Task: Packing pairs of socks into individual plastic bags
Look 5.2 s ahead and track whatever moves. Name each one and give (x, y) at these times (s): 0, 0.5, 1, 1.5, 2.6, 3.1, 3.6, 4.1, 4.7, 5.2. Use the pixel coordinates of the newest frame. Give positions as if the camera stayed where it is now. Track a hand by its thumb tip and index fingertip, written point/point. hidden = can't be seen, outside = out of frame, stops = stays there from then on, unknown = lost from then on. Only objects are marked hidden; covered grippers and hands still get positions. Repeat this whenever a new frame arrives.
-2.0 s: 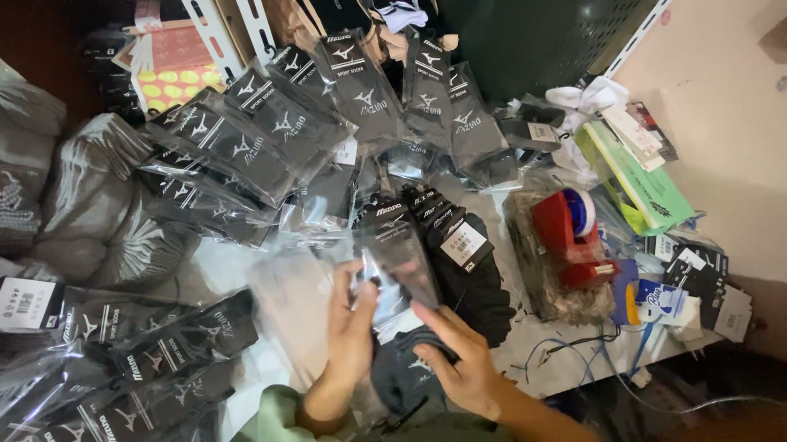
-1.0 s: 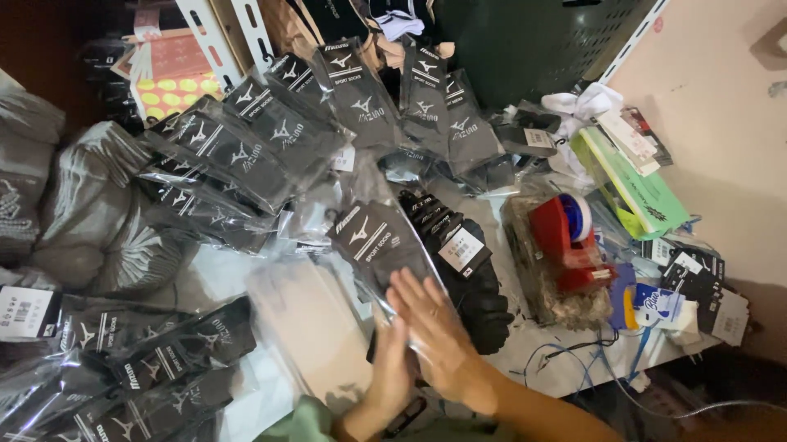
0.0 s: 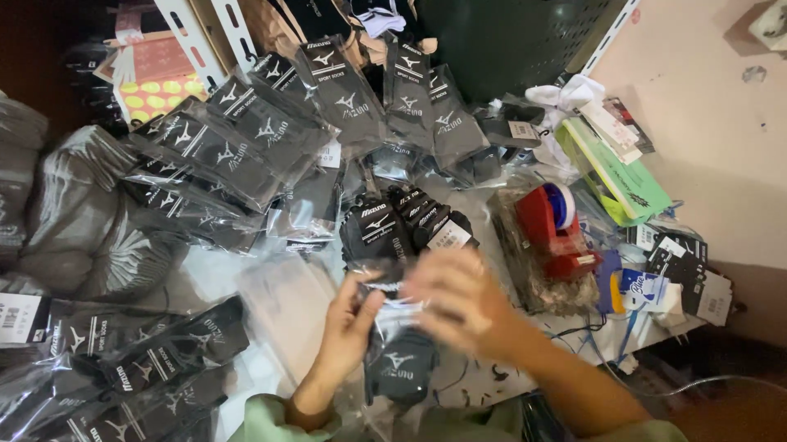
black Mizuno sock pair: (398, 344) (420, 352) (413, 354) (419, 355) (439, 281) (474, 356) (465, 369) (463, 357) (455, 144) (442, 95)
clear plastic bag: (398, 338) (417, 353) (413, 354) (419, 355) (438, 297) (474, 353) (462, 353) (460, 343) (453, 149) (446, 107)
black Mizuno sock pair: (445, 239) (445, 239) (445, 239) (445, 239) (445, 239) (445, 239) (445, 239) (445, 239) (445, 239) (462, 264)
left hand: (380, 296)/(384, 279) (419, 318)/(408, 279) (401, 315)/(400, 293) (406, 322)/(409, 304) (426, 343)/(435, 320) (442, 334)/(462, 319) (420, 336)/(442, 342) (443, 349)/(445, 350) (347, 324)/(302, 274) (291, 356)/(263, 344)
right hand: (413, 319)/(404, 308) (415, 298)/(405, 275) (429, 327)/(413, 284) (427, 338)/(427, 298) (489, 368)/(457, 332) (510, 321)/(499, 313) (574, 244)/(567, 246) (554, 297)/(538, 305) (492, 232)/(514, 221) (476, 316)/(479, 299)

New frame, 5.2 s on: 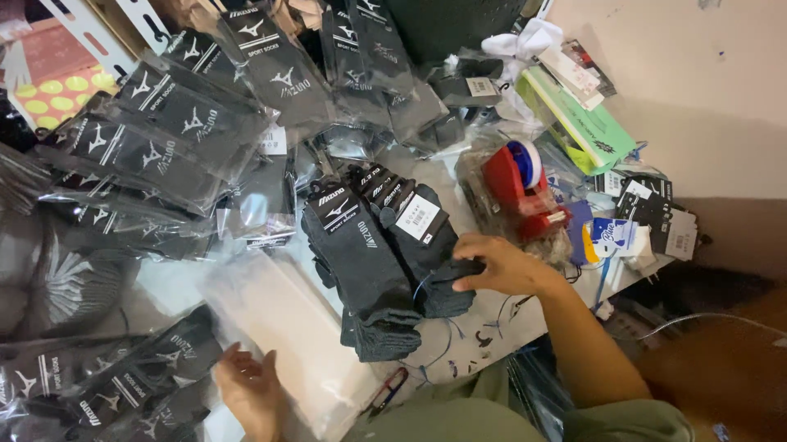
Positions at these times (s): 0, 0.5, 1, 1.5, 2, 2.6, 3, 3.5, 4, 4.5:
black Mizuno sock pair: (428, 242) (424, 239) (439, 151) (416, 286) (416, 278) (423, 289) (398, 314) (365, 320) (354, 301) (351, 319)
clear plastic bag: hidden (277, 329) (256, 306) (254, 323) (281, 313) (275, 299) (270, 280) (326, 226) (326, 234) (323, 249)
left hand: (272, 353)/(240, 347) (235, 363)/(242, 361) (274, 339)/(272, 350) (244, 351)/(247, 358) (291, 321)/(296, 314) (300, 287)/(300, 292) (271, 275)/(274, 287) (316, 254)/(319, 237) (325, 269)/(321, 257) (286, 281)/(298, 219)
right hand: (452, 289)/(453, 270) (465, 271)/(447, 248) (449, 152)/(460, 112) (437, 290)/(425, 271) (422, 280)/(435, 274) (424, 284)/(429, 254) (429, 313)/(402, 282) (377, 319)/(378, 256) (377, 308)/(361, 281) (368, 328)/(361, 319)

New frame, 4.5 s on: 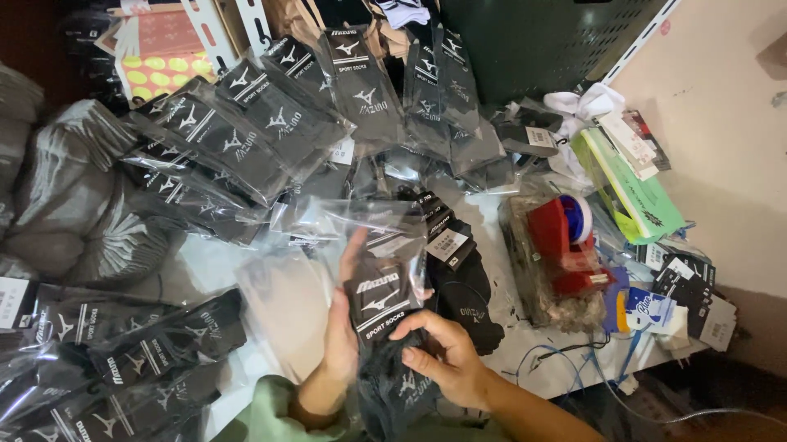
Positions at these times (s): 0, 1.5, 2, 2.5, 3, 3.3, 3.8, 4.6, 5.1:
black Mizuno sock pair: (391, 338) (392, 276) (395, 276) (373, 289) (392, 360) (404, 367) (463, 337) (467, 377) (430, 386)
clear plastic bag: (379, 264) (384, 246) (392, 271) (373, 295) (393, 360) (402, 371) (459, 343) (468, 371) (436, 363)
left hand: (348, 288)/(363, 231) (368, 289)/(362, 254) (371, 296)/(392, 266) (328, 281)/(343, 277) (387, 329)/(381, 286) (409, 342)/(399, 291) (431, 388)/(425, 357) (442, 348)/(462, 327) (403, 326)/(419, 344)
right hand: (404, 350)/(396, 339) (421, 336)/(398, 304) (430, 316)/(445, 310) (416, 383)/(411, 392) (412, 336)/(406, 290) (425, 316)/(417, 299) (527, 269)/(530, 242) (518, 339)/(500, 320) (587, 265)/(587, 265)

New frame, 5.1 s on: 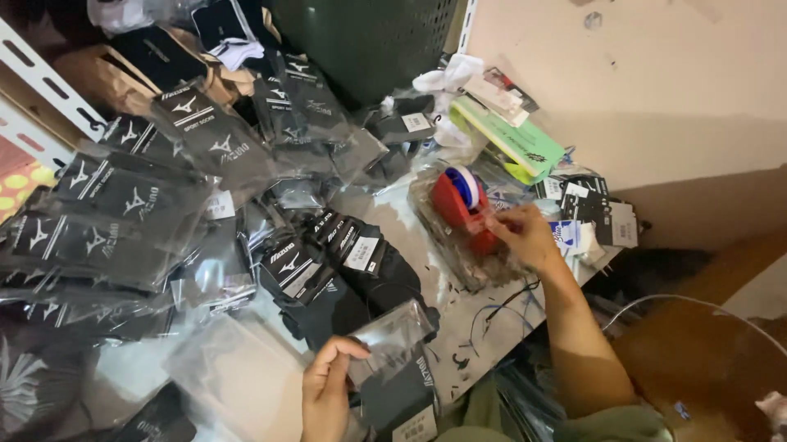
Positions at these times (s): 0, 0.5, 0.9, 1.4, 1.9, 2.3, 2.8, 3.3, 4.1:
black Mizuno sock pair: (396, 390) (399, 387) (400, 392) (238, 122) stops
clear plastic bag: (393, 366) (396, 366) (387, 381) (246, 131) stops
black Mizuno sock pair: (375, 268) (375, 268) (375, 268) (375, 268) (375, 268) (369, 287) (410, 325) (405, 325) (344, 369)
clear plastic bag: hidden hidden hidden hidden hidden (258, 410) (243, 395) (240, 368) (231, 341)
left hand: (342, 348)/(363, 358) (377, 356)/(370, 359) (376, 401)/(317, 339) (255, 395)/(218, 397) (250, 428)/(205, 426) (207, 438)/outside (213, 425)/(224, 424) (259, 366)/(263, 372) (258, 345)/(272, 330)
right hand: (490, 221)/(492, 220) (484, 266)/(478, 278) (401, 379)/(406, 359) (409, 327)/(399, 293) (430, 336)/(412, 312) (425, 319)/(412, 306) (421, 315)/(429, 320) (421, 327)/(417, 306) (394, 372)/(368, 345)

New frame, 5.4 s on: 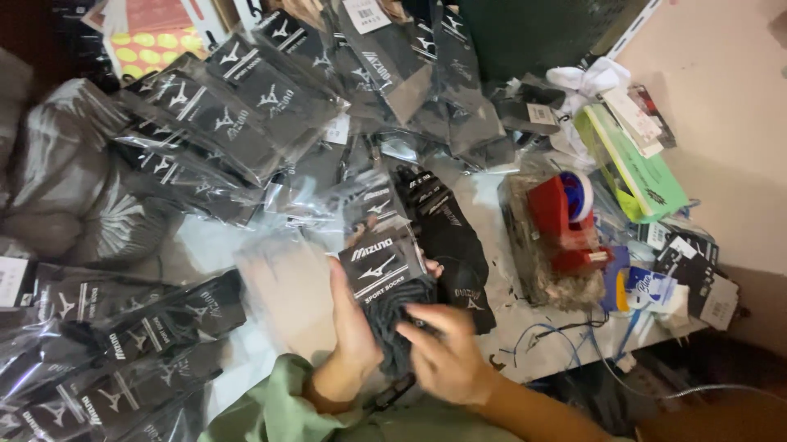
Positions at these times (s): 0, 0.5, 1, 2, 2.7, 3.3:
black Mizuno sock pair: (393, 301) (410, 265) (384, 253) (385, 341) (412, 322) (413, 321)
clear plastic bag: (369, 239) (398, 229) (380, 245) (383, 345) (407, 331) (407, 330)
left hand: (341, 265)/(405, 243) (358, 274)/(387, 261) (385, 293)/(428, 277) (391, 315)/(384, 283) (412, 289)/(407, 260) (408, 275)/(402, 262)
right hand: (408, 340)/(406, 325) (434, 291)/(444, 273) (427, 347)/(394, 314) (405, 321)/(398, 277) (428, 285)/(428, 265) (417, 277)/(417, 265)

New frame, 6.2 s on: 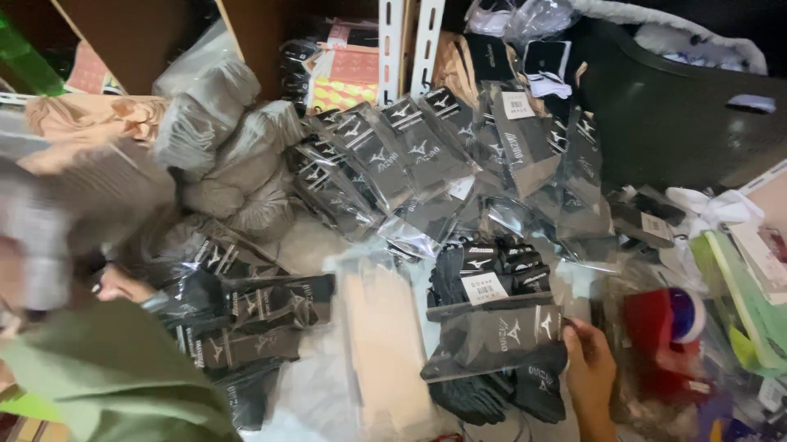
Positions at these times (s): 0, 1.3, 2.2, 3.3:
black Mizuno sock pair: (494, 340) (531, 354) outside (534, 376)
clear plastic bag: (489, 340) (527, 370) outside (530, 377)
right hand: (569, 331)/(573, 322) outside/(554, 436) (694, 370)/(703, 371) (558, 391)/(577, 352)

